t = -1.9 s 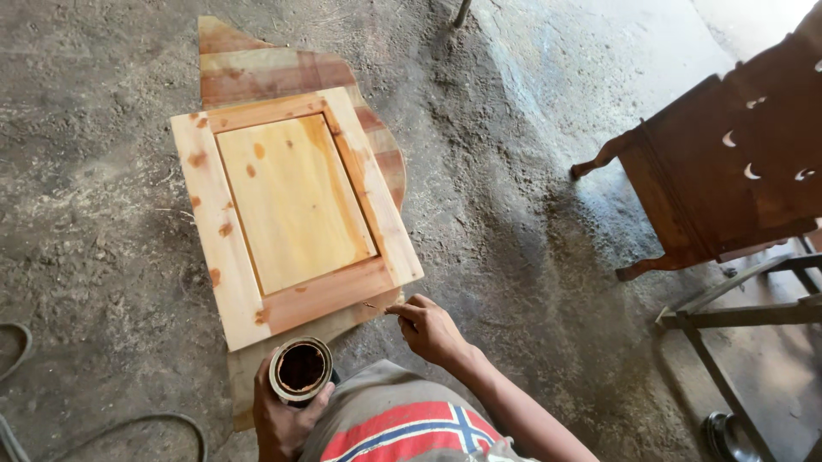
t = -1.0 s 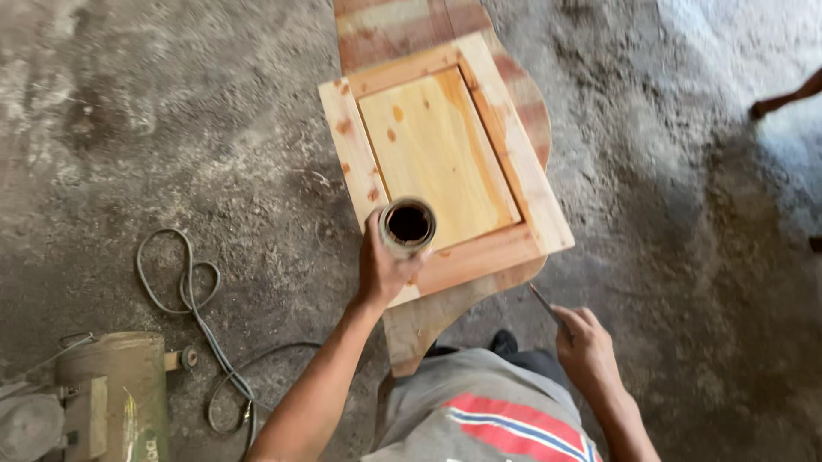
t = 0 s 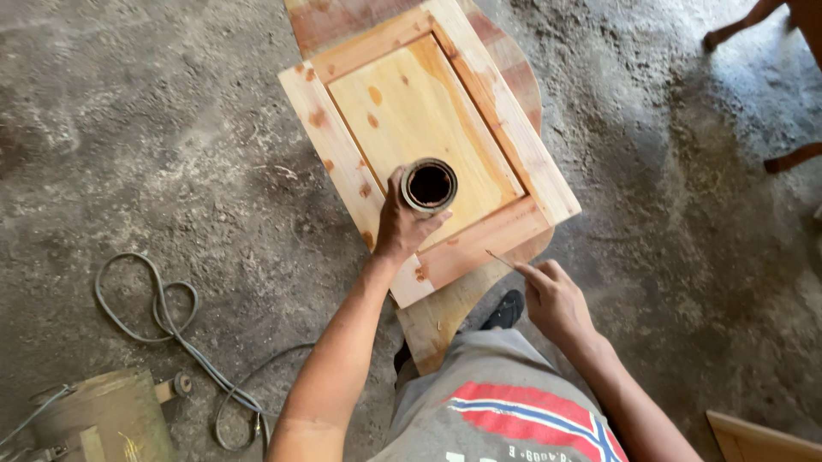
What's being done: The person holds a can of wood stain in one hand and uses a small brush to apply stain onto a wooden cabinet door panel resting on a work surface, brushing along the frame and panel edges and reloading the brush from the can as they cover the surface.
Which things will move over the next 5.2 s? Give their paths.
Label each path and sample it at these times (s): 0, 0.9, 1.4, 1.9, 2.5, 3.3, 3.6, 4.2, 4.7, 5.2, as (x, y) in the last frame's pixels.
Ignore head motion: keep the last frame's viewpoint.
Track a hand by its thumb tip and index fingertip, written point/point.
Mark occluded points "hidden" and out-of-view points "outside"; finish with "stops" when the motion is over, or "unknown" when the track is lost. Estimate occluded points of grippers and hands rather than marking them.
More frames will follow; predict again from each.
open metal can of brown stain: (428, 187) (429, 189) (427, 190) (429, 190) (426, 191) (431, 190) (428, 190) (428, 190) (453, 204) (540, 259)
small knife-like applicator: (514, 266) (495, 266) (476, 285) (479, 273) (463, 275) (450, 258) (456, 253) (516, 257) (536, 239) (590, 223)
left hand: (449, 213)/(406, 165) (450, 215)/(411, 169) (449, 216)/(410, 170) (448, 217)/(408, 172) (446, 216)/(403, 170) (450, 217)/(410, 173) (446, 214)/(407, 169) (446, 216)/(410, 171) (468, 231)/(431, 181) (550, 271)/(513, 250)
right hand: (529, 280)/(518, 265) (504, 285)/(491, 268) (489, 295)/(475, 279) (484, 293)/(472, 278) (472, 294)/(456, 280) (468, 277)/(446, 258) (469, 269)/(451, 255) (527, 271)/(517, 256) (552, 248)/(542, 233) (626, 199)/(601, 204)

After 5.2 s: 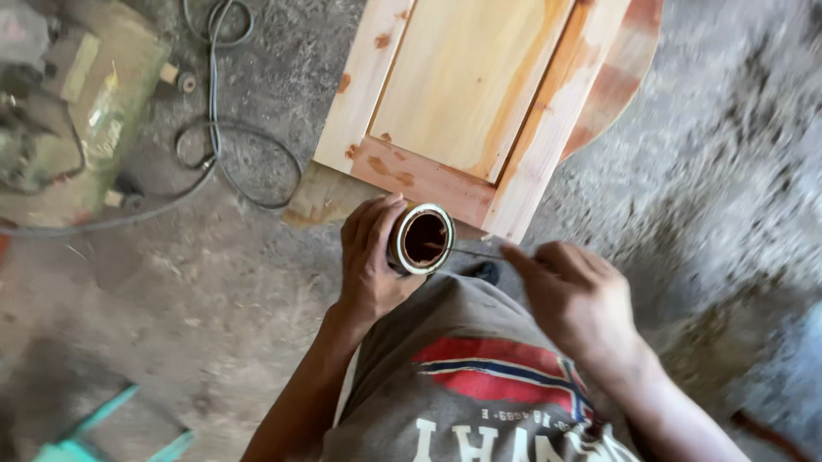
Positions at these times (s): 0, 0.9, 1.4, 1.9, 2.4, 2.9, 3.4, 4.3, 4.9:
open metal can of brown stain: (421, 239) (441, 254) (505, 335) (509, 362) (585, 348) (606, 348) (605, 346) (581, 315) (573, 306)
small knife-like applicator: (482, 254) (518, 115) (485, 152) (479, 152) (462, 145) (456, 150) (456, 148) (446, 141) (442, 144)
left hand: (427, 260)/(400, 205) (472, 245)/(399, 253) (536, 315)/(475, 358) (536, 340)/(478, 387) (602, 308)/(563, 372) (618, 306)/(584, 375) (616, 304)/(586, 375) (601, 275)/(561, 344) (591, 266)/(552, 336)
right hand: (530, 269)/(505, 250) (551, 104)/(531, 97) (500, 139)/(483, 153) (497, 137)/(480, 151) (476, 123)/(460, 141) (473, 134)/(462, 149) (470, 135)/(459, 150) (463, 130)/(452, 145) (463, 129)/(450, 147)

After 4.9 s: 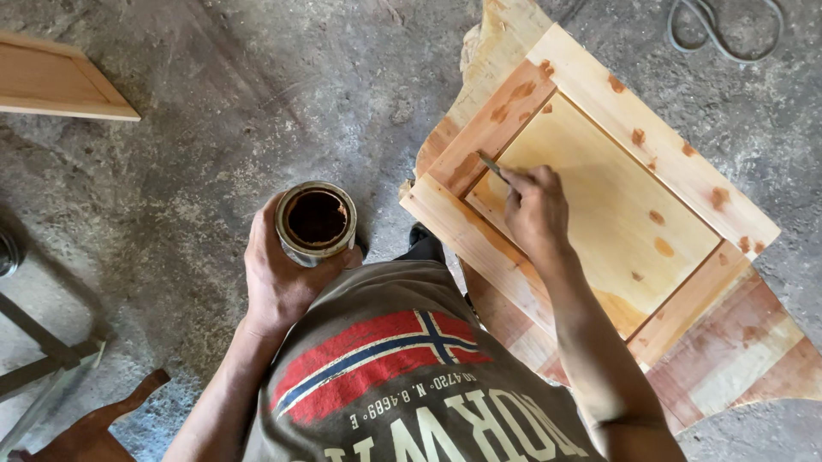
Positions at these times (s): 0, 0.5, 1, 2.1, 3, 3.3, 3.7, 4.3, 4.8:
small knife-like applicator: (501, 172) (499, 168) (493, 185) (525, 166) (503, 160) (493, 160) (509, 149) (486, 180) (473, 199)
right hand: (507, 196)/(495, 178) (504, 190)/(491, 175) (507, 187)/(499, 175) (526, 178)/(521, 165) (516, 172)/(504, 156) (509, 167)/(498, 155) (519, 166)/(509, 149) (500, 198)/(488, 180) (486, 220)/(473, 200)

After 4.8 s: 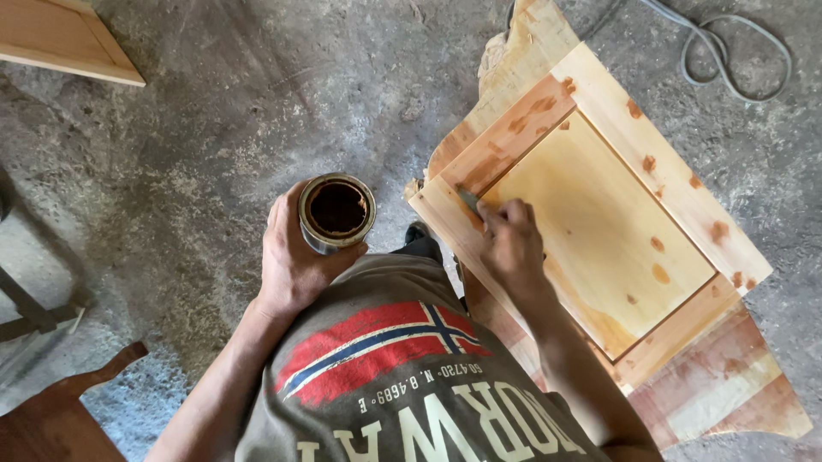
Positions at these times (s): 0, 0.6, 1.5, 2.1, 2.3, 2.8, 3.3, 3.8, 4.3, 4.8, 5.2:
small knife-like applicator: (479, 207) (493, 194) (477, 179) (475, 195) (473, 203) (463, 213) (475, 196) (456, 198) (463, 201) (467, 208) (463, 217)
left hand: (358, 247)/(315, 182) (361, 244)/(316, 179) (355, 245)/(308, 179) (356, 245)/(314, 184) (354, 248)/(311, 187) (357, 247)/(314, 185) (354, 245)/(309, 182) (354, 243)/(310, 182) (355, 245)/(312, 185) (360, 243)/(319, 179) (368, 247)/(334, 184)
right hand: (490, 228)/(479, 207) (500, 199)/(502, 194) (490, 196)/(477, 178) (496, 214)/(476, 191) (482, 227)/(472, 202) (472, 230)/(465, 205) (484, 216)/(473, 190) (465, 217)/(455, 194) (474, 224)/(463, 201) (475, 228)/(467, 207) (471, 235)/(462, 215)

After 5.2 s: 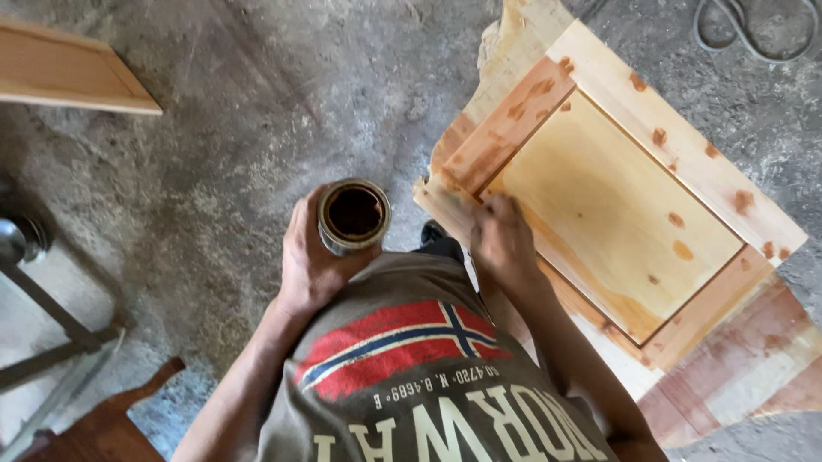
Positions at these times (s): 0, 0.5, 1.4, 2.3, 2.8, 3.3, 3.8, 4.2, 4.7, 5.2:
open metal can of brown stain: (353, 216) (375, 186) (369, 137) (328, 127) (329, 127) (323, 125) (324, 129) (323, 131) (326, 140) (319, 139)
small knife-like applicator: (470, 208) (419, 210) (459, 284) (443, 253) (436, 243) (437, 241) (444, 250) (437, 263) (496, 255) (498, 253)
left hand: (375, 245)/(335, 186) (369, 219)/(365, 145) (358, 170)/(383, 99) (321, 163)/(335, 88) (323, 164)/(336, 87) (316, 162)/(330, 87) (317, 166)/(329, 89) (316, 167)/(328, 90) (318, 175)/(334, 102) (312, 174)/(325, 101)
right hand: (479, 225)/(469, 207) (447, 240)/(437, 210) (449, 313)/(460, 289) (441, 261)/(441, 226) (432, 256)/(437, 236) (438, 254)/(439, 233) (437, 257)/(438, 243) (439, 270)/(441, 256) (488, 268)/(499, 256) (496, 267)/(501, 250)

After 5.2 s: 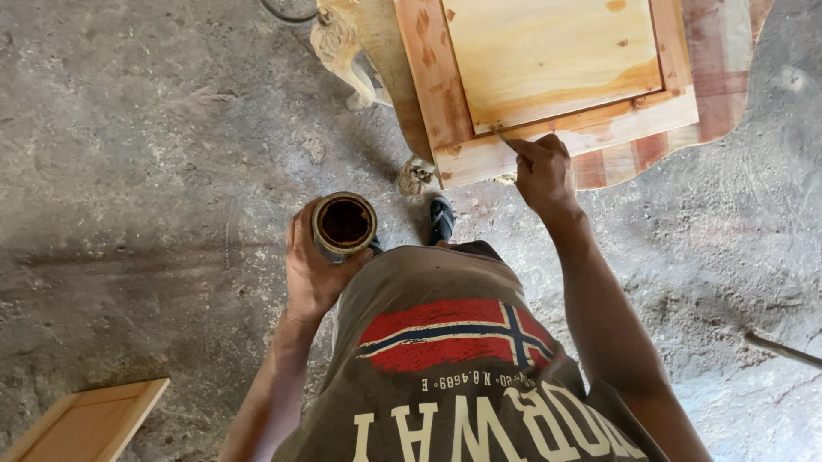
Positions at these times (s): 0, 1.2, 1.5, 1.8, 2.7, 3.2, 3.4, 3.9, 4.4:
open metal can of brown stain: (344, 226) (423, 255) (425, 236) (405, 215) (363, 207) (362, 203) (366, 202) (360, 209) (380, 202)
small knife-like applicator: (515, 145) (517, 120) (522, 121) (544, 143) (514, 168) (502, 176) (504, 168) (536, 175) (537, 164)
left hand: (369, 251)/(317, 200) (454, 262)/(396, 242) (454, 247)/(396, 220) (436, 232)/(377, 193) (396, 229)/(340, 181) (391, 228)/(340, 176) (395, 228)/(348, 175) (393, 226)/(346, 183) (409, 218)/(362, 172)
right hand: (526, 154)/(515, 141) (528, 122)/(514, 117) (533, 116)/(516, 110) (544, 150)/(531, 144) (524, 180)/(503, 160) (508, 182)/(497, 165) (512, 181)/(501, 164) (536, 187)/(527, 171) (545, 175)/(534, 155)

